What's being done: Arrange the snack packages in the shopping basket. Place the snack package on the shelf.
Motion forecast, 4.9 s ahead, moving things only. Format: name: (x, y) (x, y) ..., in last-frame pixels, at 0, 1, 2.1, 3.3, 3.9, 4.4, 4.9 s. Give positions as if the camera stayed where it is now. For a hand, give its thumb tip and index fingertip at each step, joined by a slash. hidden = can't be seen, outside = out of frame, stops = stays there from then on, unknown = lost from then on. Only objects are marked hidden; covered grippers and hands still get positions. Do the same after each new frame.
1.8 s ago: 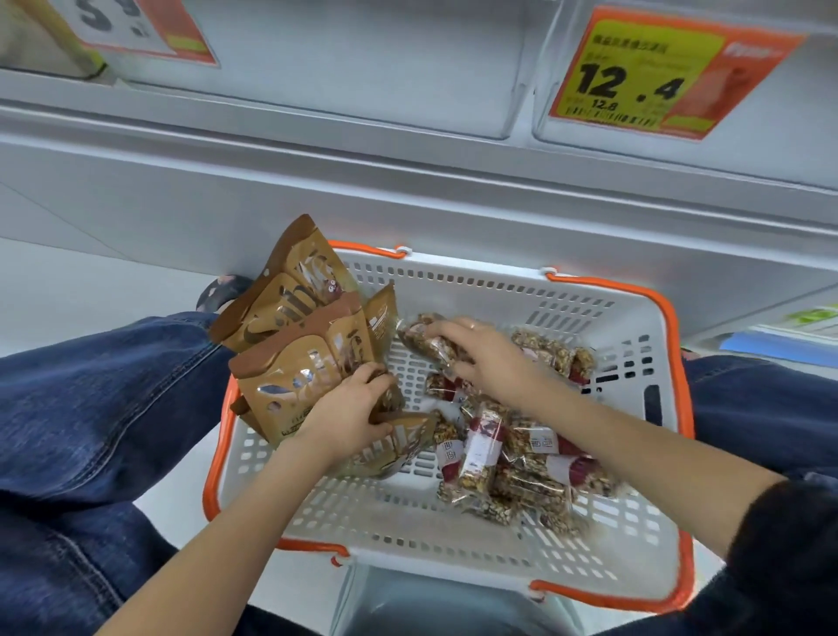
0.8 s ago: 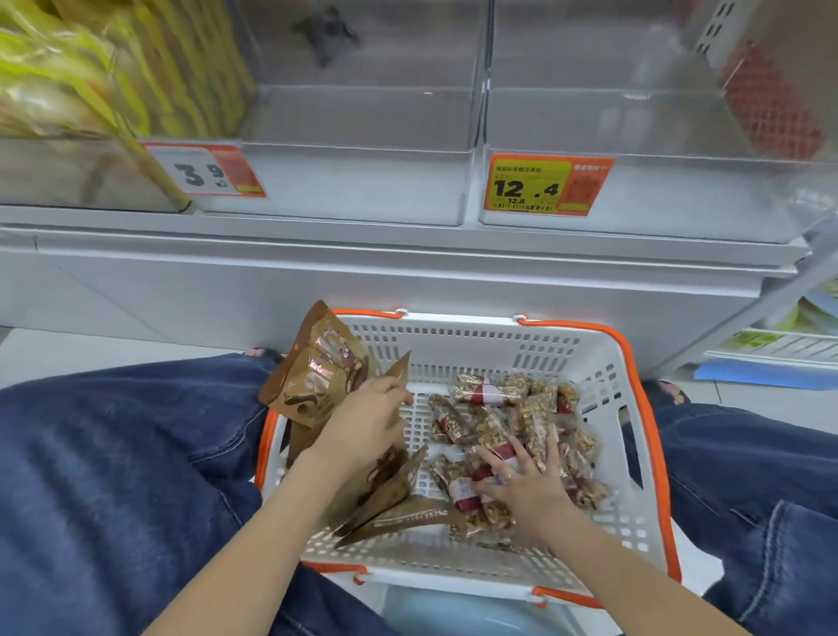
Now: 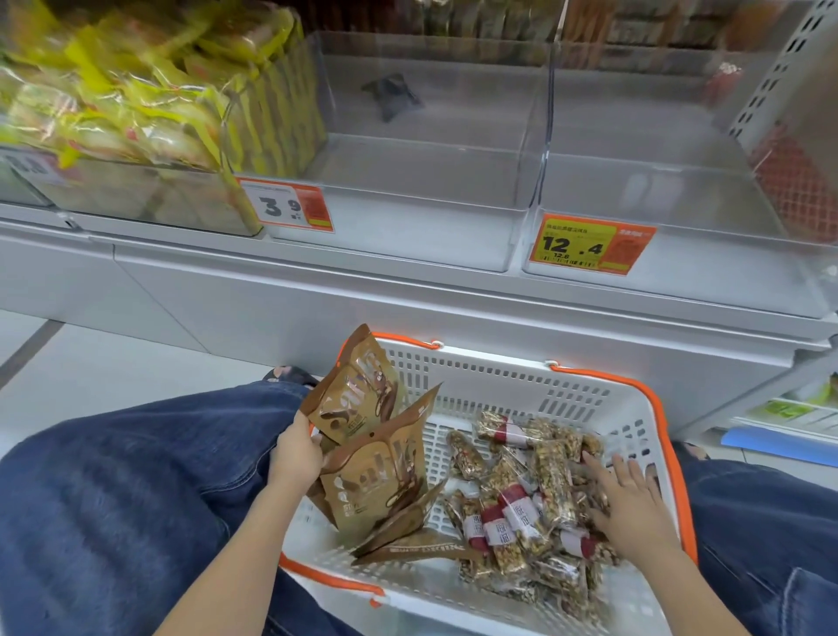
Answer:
brown Sablé snack pouch: (354, 391) (387, 385) (406, 415) (414, 350) (434, 342) (436, 333) (398, 245)
left hand: (314, 434)/(313, 419) (364, 363)/(378, 352) (418, 333)/(429, 319) (402, 302)/(389, 265) (396, 289)/(381, 252) (378, 273)/(387, 278) (314, 174)/(323, 201)
right hand: (591, 497)/(589, 445) (444, 391)/(434, 392) (401, 330)/(412, 345) (467, 280)/(492, 244) (493, 282)/(482, 285) (483, 287)/(478, 279) (464, 171)/(453, 183)

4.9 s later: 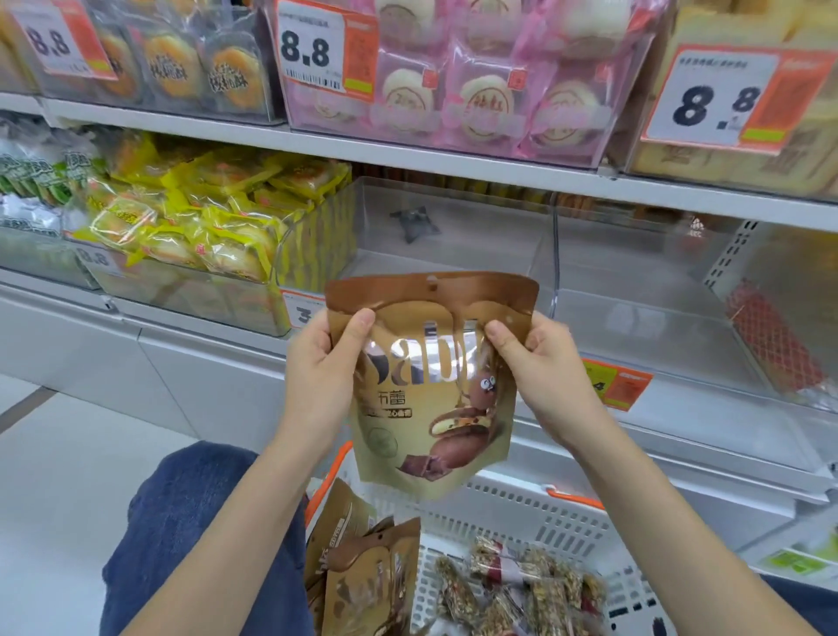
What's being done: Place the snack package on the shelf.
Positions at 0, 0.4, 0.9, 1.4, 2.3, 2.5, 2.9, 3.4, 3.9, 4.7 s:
brown Sablé snack pouch: (429, 380) (376, 228) (398, 228) (388, 231) (376, 294) stops
brown Sablé snack pouches: (371, 584) hidden hidden hidden (358, 602) (360, 598) (361, 592) (365, 600) (398, 537) (394, 207)
left hand: (361, 310)/(366, 334) (342, 230)/(343, 221) (369, 280)/(356, 305) (361, 283)/(366, 310) (340, 566)/(342, 558) (320, 578)/(328, 560) (329, 555)/(334, 556) (341, 555)/(345, 561) (380, 518)/(380, 486) (315, 188)/(319, 184)
right hand: (487, 317)/(479, 330) (440, 233)/(402, 213) (443, 213)/(441, 214) (400, 256)/(421, 234) (389, 610)/(379, 545) (402, 556)/(396, 500) (409, 605)/(405, 595) (396, 577)/(398, 573) (417, 506)/(430, 502) (449, 167)/(439, 181)

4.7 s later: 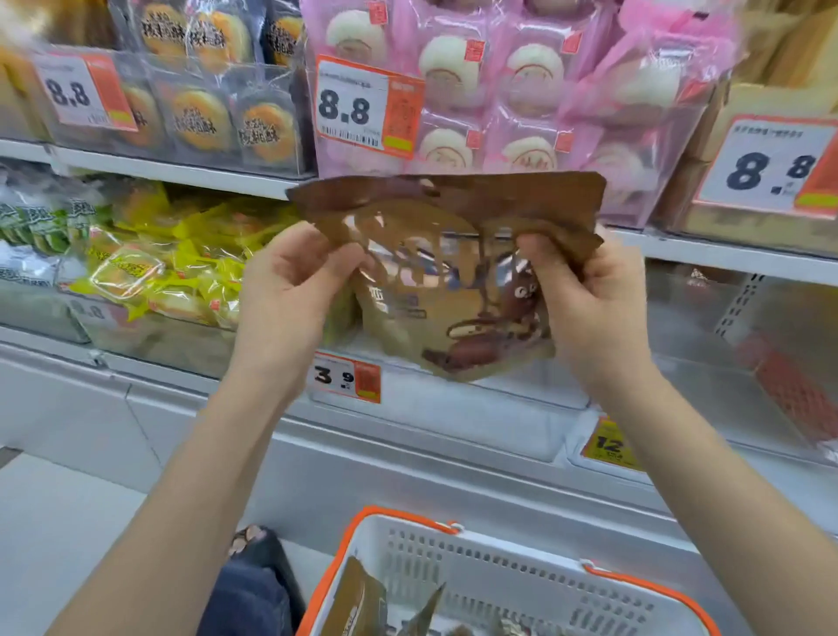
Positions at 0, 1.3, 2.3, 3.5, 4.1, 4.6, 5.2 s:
brown Sablé snack pouches: (448, 269) (376, 328) stops
brown Sablé snack pouch: outside outside outside (526, 296) (506, 364) stops
brown Sablé snack pouch: (356, 601) (356, 601) (356, 601) (356, 601) (356, 601) outside (363, 631)
left hand: (361, 247)/(374, 245) (359, 491)/(375, 480) outside (479, 378)/(481, 352) (430, 450)/(448, 439) outside/(335, 611) outside/(329, 635)
right hand: (518, 230)/(510, 245) (472, 625)/(447, 594) (440, 623)/(440, 626) (560, 254)/(566, 254) (546, 468)/(564, 449) outside outside

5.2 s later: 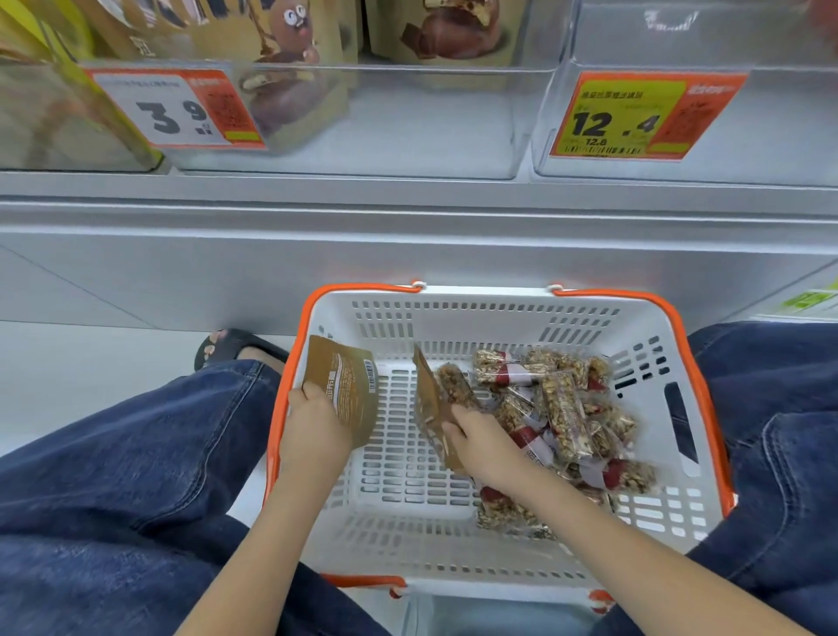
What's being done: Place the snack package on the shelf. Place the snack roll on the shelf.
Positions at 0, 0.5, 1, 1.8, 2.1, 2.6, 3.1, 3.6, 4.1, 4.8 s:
brown Sablé snack pouch: (340, 387) (344, 391) (344, 398) (397, 379) (404, 381) outside outside outside stops
brown Sablé snack pouch: (435, 409) (427, 430) (431, 429) (425, 387) (422, 380) outside outside outside hidden hidden
bunch of wrapped nut rolls: hidden hidden hidden hidden hidden hidden hidden hidden (516, 436) (536, 373)
left hand: (332, 421)/(315, 395) (329, 404)/(299, 346) (338, 385)/(314, 339) (418, 434)/(442, 397) (409, 423)/(424, 396) (290, 60)/outside outside (406, 164)/(407, 107) (524, 457)/(515, 427) (583, 361)/(507, 358)
right hand: (444, 417)/(444, 430) (442, 430)/(442, 443) (445, 430)/(440, 434) (433, 383)/(425, 364) (438, 395)/(436, 398) outside outside (613, 249)/(617, 206) (533, 458)/(564, 403) (536, 406)/(552, 355)

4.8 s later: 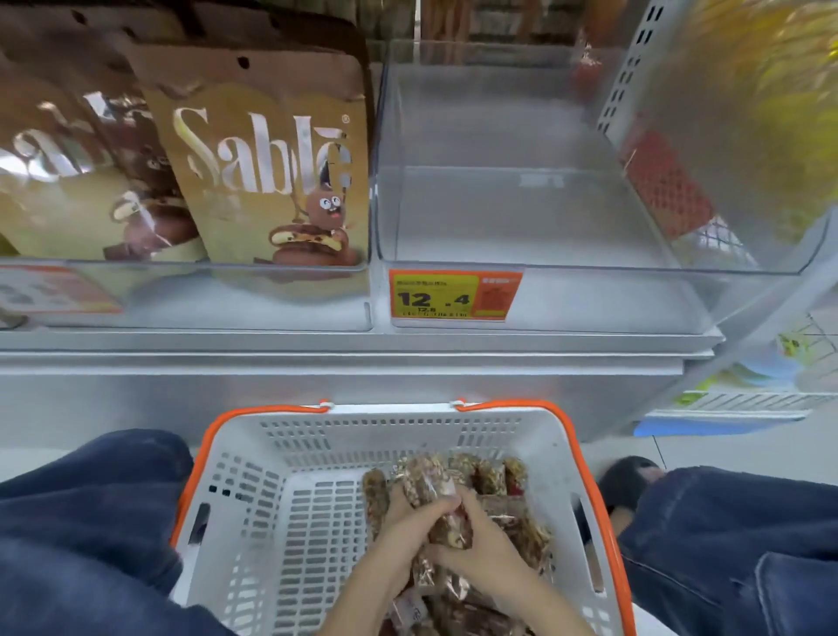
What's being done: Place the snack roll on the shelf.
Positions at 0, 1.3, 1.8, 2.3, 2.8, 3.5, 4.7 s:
bunch of wrapped nut rolls: (429, 496) (430, 239) (467, 190) (443, 198) (461, 197) (467, 185) (457, 173)
clear-wrapped nut roll: hidden (583, 181) (581, 179) (543, 240) (511, 261) (478, 222) (476, 211)
left hand: (466, 486)/(412, 472) (491, 232)/(501, 201) (509, 175)/(504, 184) (481, 150)/(458, 167) (466, 231)/(471, 151) (483, 200)/(491, 167) (430, 632)/(397, 538)
right hand: (421, 538)/(446, 473) (690, 151)/(693, 145) (642, 156)/(645, 155) (584, 233)/(602, 227) (585, 244)/(559, 252) (528, 237)/(468, 204) (534, 580)/(504, 518)

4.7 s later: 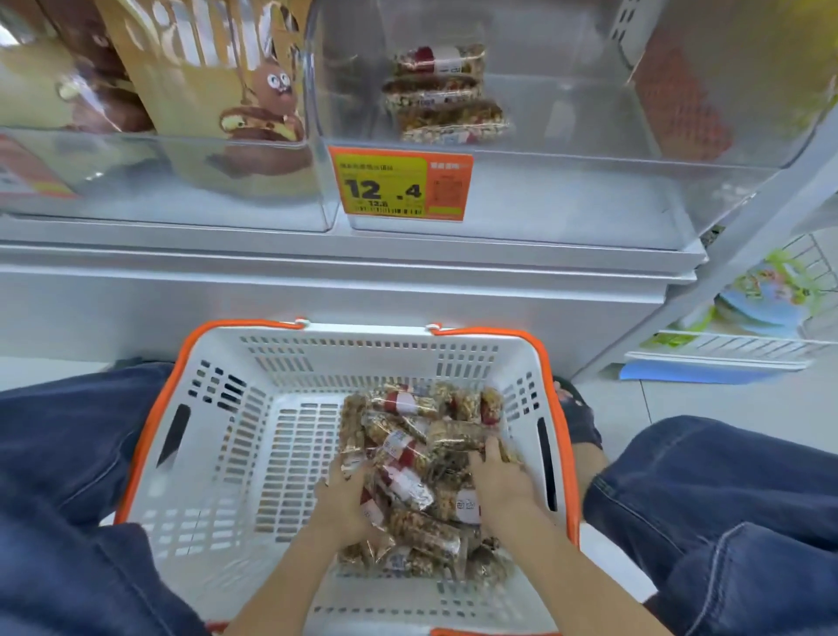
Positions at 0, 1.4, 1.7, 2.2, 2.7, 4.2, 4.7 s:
pair of wrapped nut rolls: (369, 509) (467, 39) (441, 131) (500, 153) (473, 183) (447, 153) (447, 153)
pair of wrapped nut rolls: (469, 496) outside (592, 89) (582, 137) (564, 123) (571, 110) (571, 110)
pair of wrapped nut rolls: hidden hidden hidden hidden hidden (430, 451) (387, 437)
bunch of wrapped nut rolls: hidden hidden hidden hidden hidden (511, 431) (459, 419)
left hand: (393, 534)/(370, 454) (470, 102)/(469, 60) (442, 148)/(471, 122) (532, 153)/(529, 144) (492, 163)/(497, 125) (411, 121)/(449, 114) (380, 450)/(386, 396)
right hand: (494, 497)/(474, 442) (728, 85)/(764, 46) (614, 127)/(620, 98) (596, 104)/(557, 78) (609, 97)/(558, 63) (579, 173)/(561, 170) (469, 459)/(459, 385)

